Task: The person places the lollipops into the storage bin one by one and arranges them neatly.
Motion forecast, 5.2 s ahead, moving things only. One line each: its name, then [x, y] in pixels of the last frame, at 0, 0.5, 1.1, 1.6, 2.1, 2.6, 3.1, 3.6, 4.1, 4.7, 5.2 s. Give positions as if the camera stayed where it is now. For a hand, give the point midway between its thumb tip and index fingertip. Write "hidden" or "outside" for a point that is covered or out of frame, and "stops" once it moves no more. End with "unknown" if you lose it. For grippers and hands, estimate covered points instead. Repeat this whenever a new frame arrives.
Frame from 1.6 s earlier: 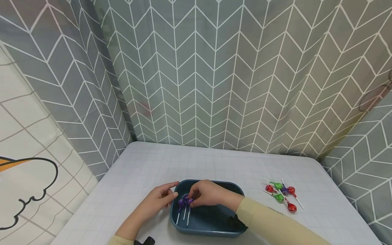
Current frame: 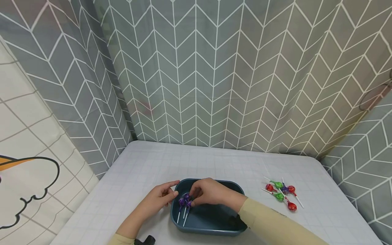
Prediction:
purple lollipop: [284, 189] [284, 189] [284, 189] [284, 189] [284, 189] [284, 189] [284, 189] [285, 188] [287, 187] [288, 185] [288, 175]
right hand: [190, 203] [197, 190] [223, 178] [246, 178] [261, 178] [273, 175] [280, 177] [284, 187] [284, 191] [286, 188] [288, 177]

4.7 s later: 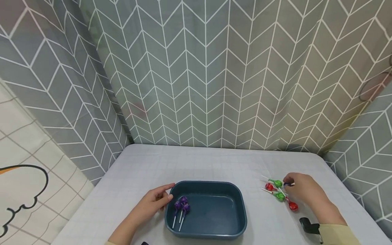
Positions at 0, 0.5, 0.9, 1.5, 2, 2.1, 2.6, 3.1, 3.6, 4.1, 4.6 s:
purple lollipop: [287, 184] [286, 173] [282, 175] [281, 174] [277, 172] [276, 172] [264, 177] [234, 176] [211, 185] [197, 191] [191, 199]
right hand: [286, 188] [286, 175] [279, 178] [277, 174] [276, 172] [275, 172] [262, 177] [233, 176] [208, 187] [194, 193] [188, 202]

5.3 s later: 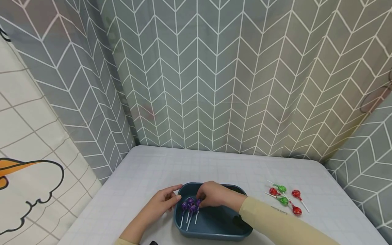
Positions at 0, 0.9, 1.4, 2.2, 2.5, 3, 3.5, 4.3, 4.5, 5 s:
right hand: [196, 207] [196, 207] [198, 203] [211, 185] [220, 178] [249, 170] [279, 172] [297, 187] [294, 192] [294, 194]

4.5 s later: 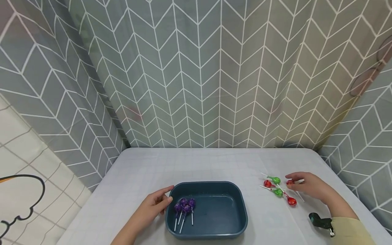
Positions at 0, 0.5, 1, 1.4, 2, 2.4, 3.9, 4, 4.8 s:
red lollipop: [290, 184] [290, 184] [294, 173] [285, 172] [275, 174] [259, 176] [201, 199] [199, 200] [196, 208]
right hand: [287, 184] [288, 186] [290, 173] [282, 172] [271, 173] [256, 177] [197, 202] [196, 202] [194, 211]

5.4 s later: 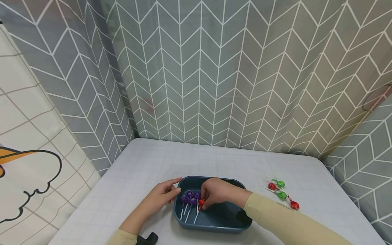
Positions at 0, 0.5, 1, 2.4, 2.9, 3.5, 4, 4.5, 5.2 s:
red lollipop: [293, 204] [293, 204] [293, 204] [293, 204] [293, 204] [293, 204] [293, 201] [296, 201] [297, 197]
right hand: [201, 208] [202, 207] [204, 197] [264, 173] [273, 178] [292, 194] [293, 203] [296, 205] [297, 199]

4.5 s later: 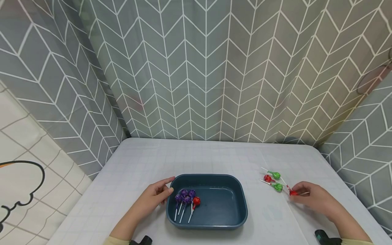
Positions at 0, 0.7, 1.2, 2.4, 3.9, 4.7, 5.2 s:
red lollipop: [292, 192] [293, 188] [293, 187] [260, 178] [201, 183] [199, 196] [198, 197]
right hand: [292, 196] [293, 190] [292, 187] [258, 176] [200, 184] [198, 196] [198, 199]

